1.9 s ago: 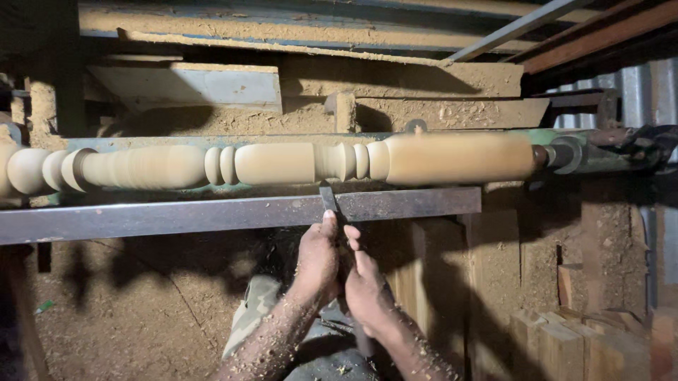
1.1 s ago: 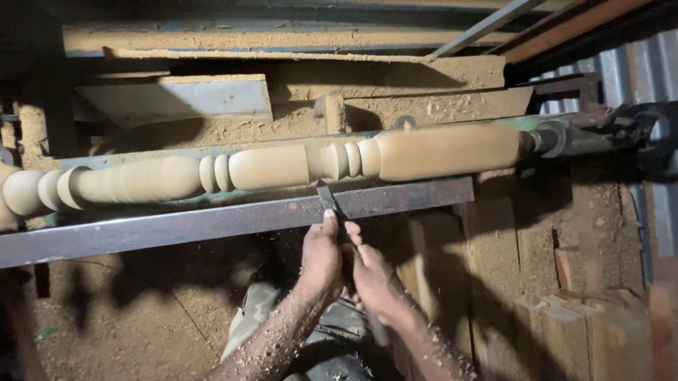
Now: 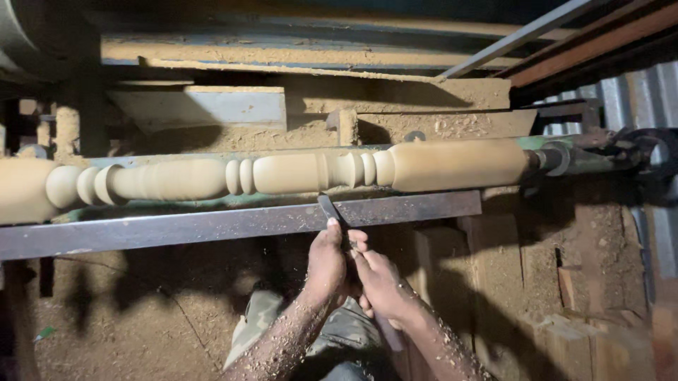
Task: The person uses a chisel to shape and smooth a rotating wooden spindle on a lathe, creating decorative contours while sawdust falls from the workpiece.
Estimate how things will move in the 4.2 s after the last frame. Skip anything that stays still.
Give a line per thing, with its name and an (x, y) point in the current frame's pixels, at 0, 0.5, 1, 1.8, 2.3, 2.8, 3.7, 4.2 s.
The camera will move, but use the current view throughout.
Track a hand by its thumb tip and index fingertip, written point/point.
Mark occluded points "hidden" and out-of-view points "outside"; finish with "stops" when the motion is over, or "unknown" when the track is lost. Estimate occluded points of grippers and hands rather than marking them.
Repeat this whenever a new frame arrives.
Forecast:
long flat metal chisel: (352, 262) (328, 267) (336, 261) (338, 264) (336, 262) (326, 265) (337, 261) (349, 257)
left hand: (330, 223)/(358, 240) (322, 224)/(340, 250) (316, 221)/(347, 238) (318, 222)/(346, 243) (321, 221)/(346, 243) (317, 221)/(338, 246) (328, 216)/(348, 240) (331, 214)/(361, 234)
right hand: (358, 254)/(348, 264) (331, 279)/(335, 270) (342, 256)/(336, 261) (346, 258)/(332, 267) (344, 267)/(341, 263) (333, 272)/(327, 272) (346, 272)/(341, 264) (361, 258)/(349, 253)

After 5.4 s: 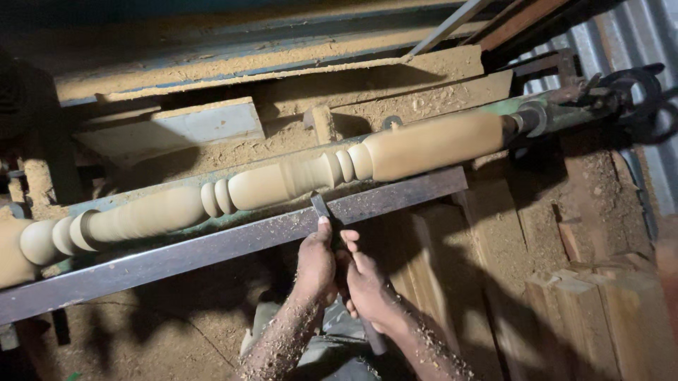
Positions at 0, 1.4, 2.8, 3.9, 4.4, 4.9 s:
long flat metal chisel: (340, 260) (313, 277) (284, 281) (303, 278) (325, 271) (320, 269)
left hand: (321, 221)/(350, 238) (287, 238)/(321, 248) (278, 236)/(299, 262) (287, 234)/(308, 255) (300, 227)/(330, 245) (296, 228)/(325, 244)
right hand: (349, 261)/(341, 258) (317, 268)/(311, 270) (291, 287)/(290, 279) (310, 287)/(308, 275) (331, 272)/(321, 268) (330, 266)/(322, 268)

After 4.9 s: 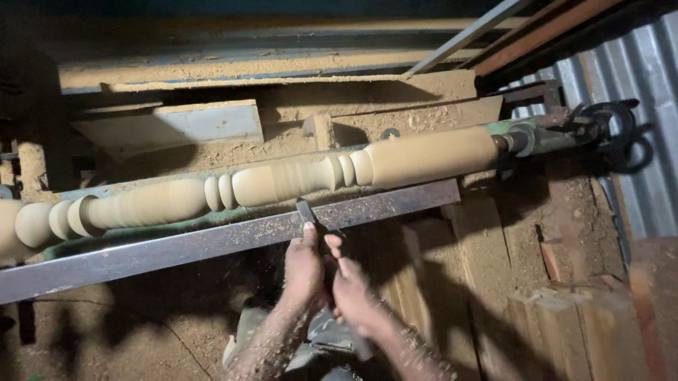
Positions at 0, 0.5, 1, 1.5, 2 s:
long flat metal chisel: (327, 267) (316, 268) (327, 267) (319, 269) (342, 263)
left hand: (307, 225)/(334, 242) (298, 227)/(327, 245) (307, 224)/(334, 242) (306, 225)/(333, 241) (320, 221)/(352, 235)
right hand: (336, 265)/(328, 267) (328, 272)/(320, 271) (339, 272)/(327, 265) (326, 275)/(322, 266) (348, 251)/(337, 264)

